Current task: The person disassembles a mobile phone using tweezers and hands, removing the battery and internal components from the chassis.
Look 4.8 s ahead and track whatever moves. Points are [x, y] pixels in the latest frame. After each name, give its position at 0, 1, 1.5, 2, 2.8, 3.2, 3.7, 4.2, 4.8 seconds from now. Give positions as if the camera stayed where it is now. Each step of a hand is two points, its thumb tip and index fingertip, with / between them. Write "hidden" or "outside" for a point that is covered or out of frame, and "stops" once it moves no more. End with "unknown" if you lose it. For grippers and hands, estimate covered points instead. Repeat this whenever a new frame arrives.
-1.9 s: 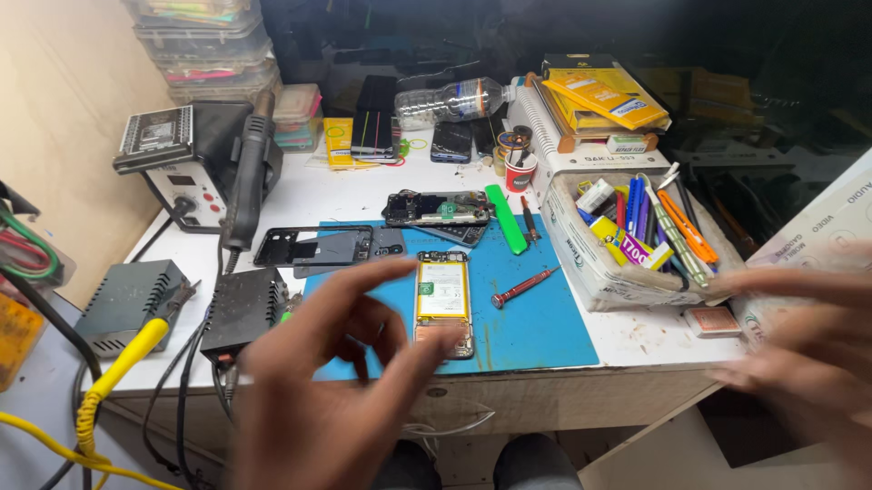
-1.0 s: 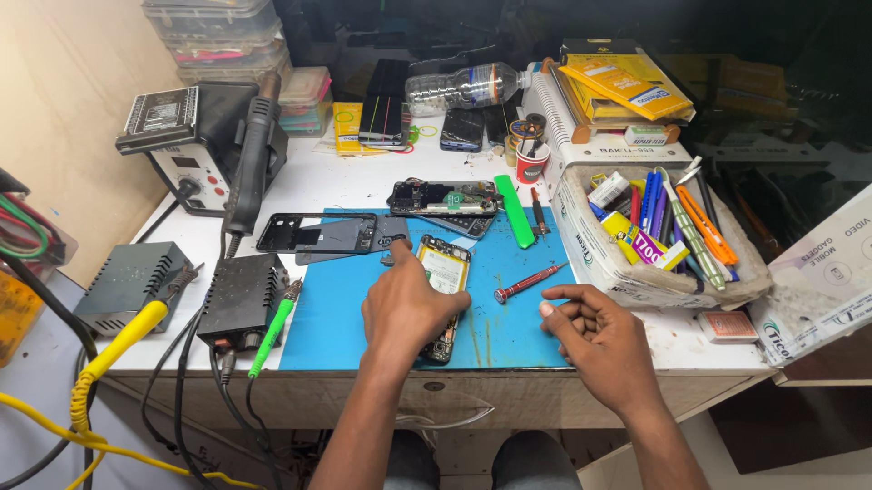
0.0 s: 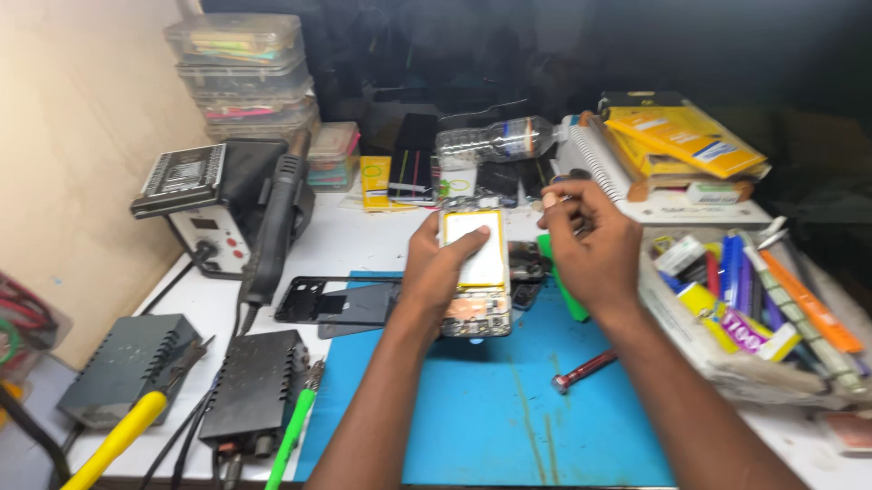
opened phone chassis with yellow-edged battery: [474, 267] [493, 300] [454, 286] [458, 291] [434, 276] [439, 278] [459, 295] stops
perforated metal tweezers: hidden hidden hidden hidden hidden hidden hidden [532, 305] [560, 313]
left hand: [486, 230]/[477, 214] [480, 237]/[497, 245] [432, 224]/[471, 233] [449, 245]/[442, 246] [413, 236]/[413, 238] [418, 234]/[416, 237] [449, 253]/[453, 253] stops
right hand: [549, 200]/[547, 192] [515, 230]/[506, 222] [569, 196]/[552, 197] [551, 240]/[544, 225] [550, 287]/[540, 262] [556, 302]/[546, 263] [552, 315]/[540, 273] [547, 326]/[542, 270] [594, 331]/[577, 272]

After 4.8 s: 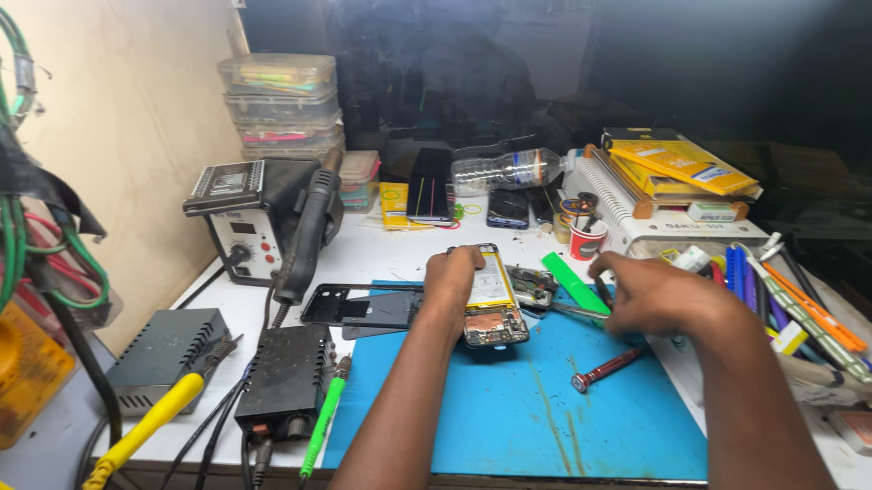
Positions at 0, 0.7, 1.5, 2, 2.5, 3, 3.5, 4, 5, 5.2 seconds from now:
opened phone chassis with yellow-edged battery: [489, 294] [490, 281] [519, 280] [526, 281] [528, 282] [525, 283] [526, 282] [528, 282] [532, 284] [535, 284]
perforated metal tweezers: [583, 313] [625, 197] [602, 172] [597, 167] [597, 168] [596, 174] [595, 176] [595, 177] [597, 171] [601, 168]
left hand: [479, 258]/[477, 263] [479, 246]/[472, 247] [556, 256]/[539, 226] [565, 263]/[545, 236] [568, 266]/[548, 237] [566, 265]/[546, 237] [515, 227]/[533, 241] [512, 229]/[533, 244] [511, 221]/[539, 236] [515, 220]/[535, 249]
right hand: [617, 328]/[598, 277] [628, 224]/[640, 206] [576, 183]/[593, 168] [565, 187]/[580, 168] [565, 188]/[579, 168] [560, 196]/[574, 177] [560, 193]/[574, 175] [559, 195]/[573, 176] [566, 188]/[577, 171] [568, 186]/[581, 166]

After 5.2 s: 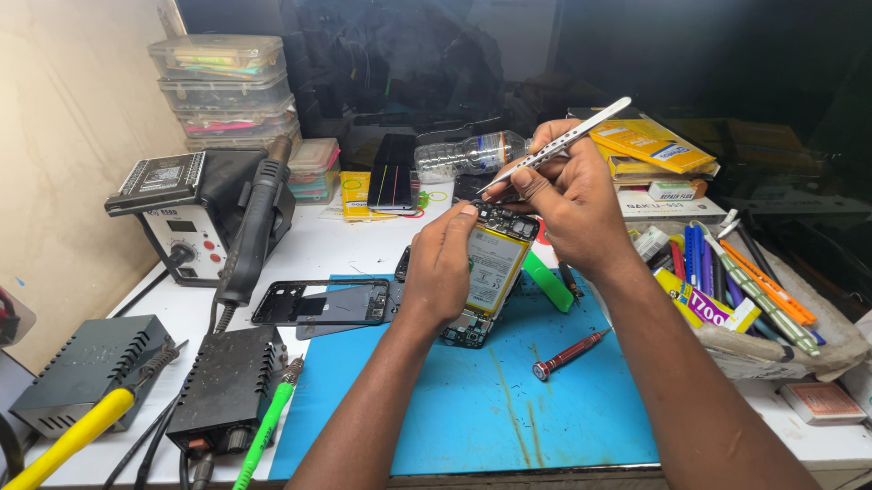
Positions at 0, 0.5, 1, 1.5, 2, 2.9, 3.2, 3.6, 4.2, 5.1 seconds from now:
right hand: [518, 167]/[532, 145] [527, 170]/[527, 153] [528, 172]/[525, 161] [534, 181]/[525, 166] [529, 170]/[526, 159] [519, 177]/[519, 166] [522, 175]/[521, 165] [524, 172]/[521, 162] [517, 176]/[516, 165] [504, 174]/[506, 167]

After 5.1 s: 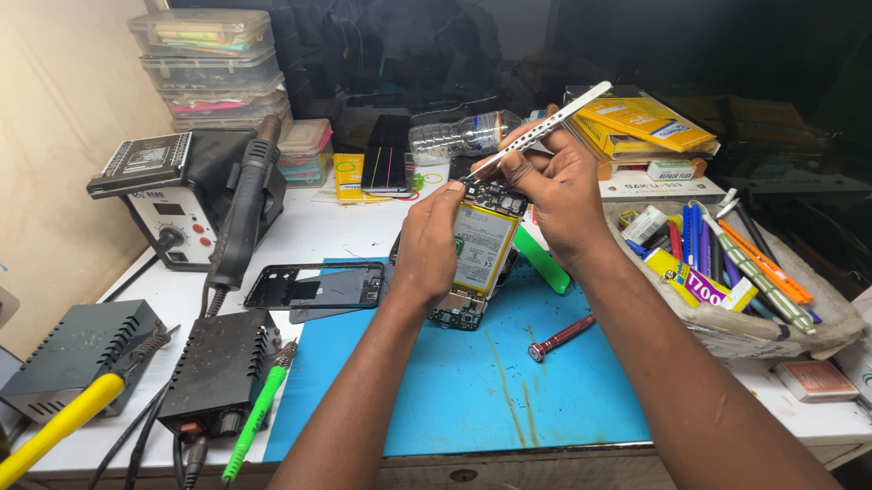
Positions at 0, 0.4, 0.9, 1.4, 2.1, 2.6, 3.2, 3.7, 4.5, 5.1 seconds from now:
opened phone chassis with yellow-edged battery: [477, 253] [470, 254] [476, 254] [478, 253] [485, 255] [485, 255] [486, 255] [478, 257] [453, 247] [459, 251]
perforated metal tweezers: [540, 129] [550, 124] [550, 121] [555, 118] [551, 120] [547, 122] [551, 120] [548, 118] [547, 128] [538, 138]
left hand: [452, 185]/[481, 209] [466, 193]/[482, 208] [471, 197]/[489, 205] [475, 197]/[490, 210] [477, 198]/[496, 211] [476, 205]/[495, 217] [464, 179]/[494, 220] [472, 176]/[524, 225] [406, 167]/[484, 198] [416, 169]/[502, 209]
right hand: [505, 152]/[507, 145] [522, 150]/[520, 141] [516, 155]/[516, 143] [519, 154]/[518, 142] [521, 153]/[519, 140] [524, 154]/[519, 139] [524, 155]/[518, 142] [522, 154]/[518, 141] [508, 152]/[516, 134] [500, 164]/[508, 146]

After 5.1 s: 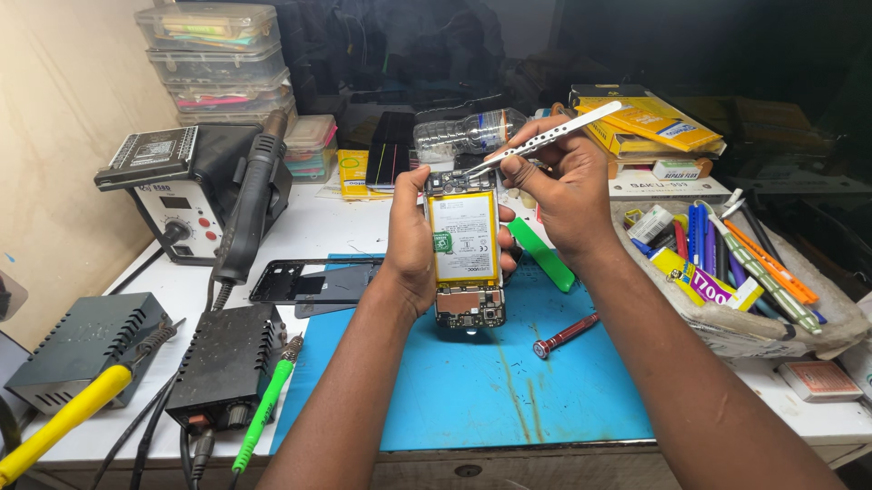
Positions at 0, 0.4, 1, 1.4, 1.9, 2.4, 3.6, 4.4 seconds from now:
opened phone chassis with yellow-edged battery: [465, 249] [467, 250] [466, 252] [464, 250] [470, 261] [472, 266] [467, 253] [461, 251]
perforated metal tweezers: [545, 137] [546, 137] [543, 136] [554, 132] [550, 132] [552, 137] [547, 137] [574, 113]
left hand: [423, 167]/[508, 208] [426, 167]/[507, 200] [477, 194]/[512, 223] [474, 196]/[505, 219] [489, 212]/[514, 240] [492, 222]/[519, 251] [479, 201]/[500, 223] [470, 192]/[494, 222]
right hand: [506, 162]/[514, 145] [508, 160]/[517, 144] [508, 158]/[517, 144] [515, 157]/[524, 140] [521, 176]/[520, 163] [525, 181]/[525, 169] [515, 164]/[516, 151] [549, 144]/[533, 143]

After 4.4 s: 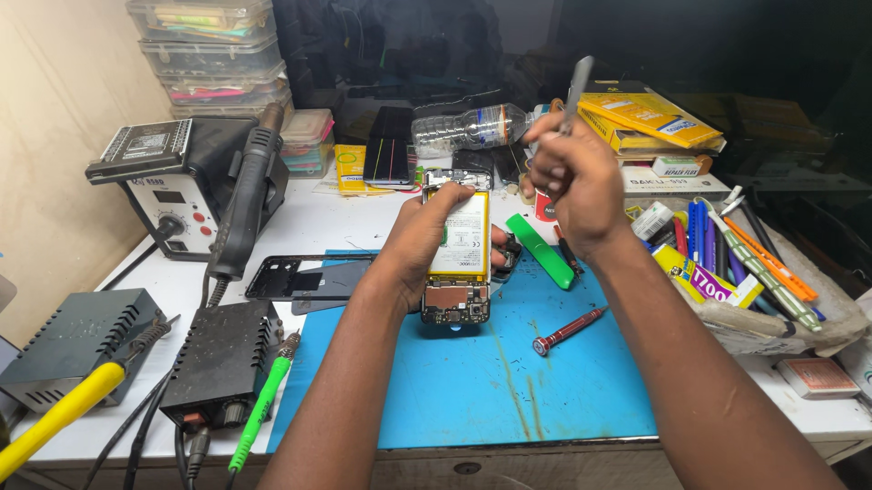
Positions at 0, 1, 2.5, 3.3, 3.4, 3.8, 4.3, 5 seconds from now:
opened phone chassis with yellow-edged battery: [458, 246] [352, 207] [420, 193] [468, 255] [469, 258] [464, 223] [414, 163] [388, 189]
perforated metal tweezers: [572, 106] [498, 192] [567, 132] [524, 160] [521, 161] [537, 139] [505, 157] [507, 214]
left hand: [466, 187]/[491, 217] [259, 184]/[332, 164] [307, 129]/[432, 135] [426, 148]/[515, 238] [428, 148]/[516, 245] [376, 137]/[506, 196] [360, 133]/[409, 128] [306, 157]/[380, 139]
right hand: [547, 138]/[530, 137] [470, 216]/[477, 211] [543, 139]/[527, 165] [496, 172]/[493, 211] [492, 177]/[491, 215] [509, 158]/[499, 192] [479, 173]/[460, 191] [521, 225]/[521, 216]

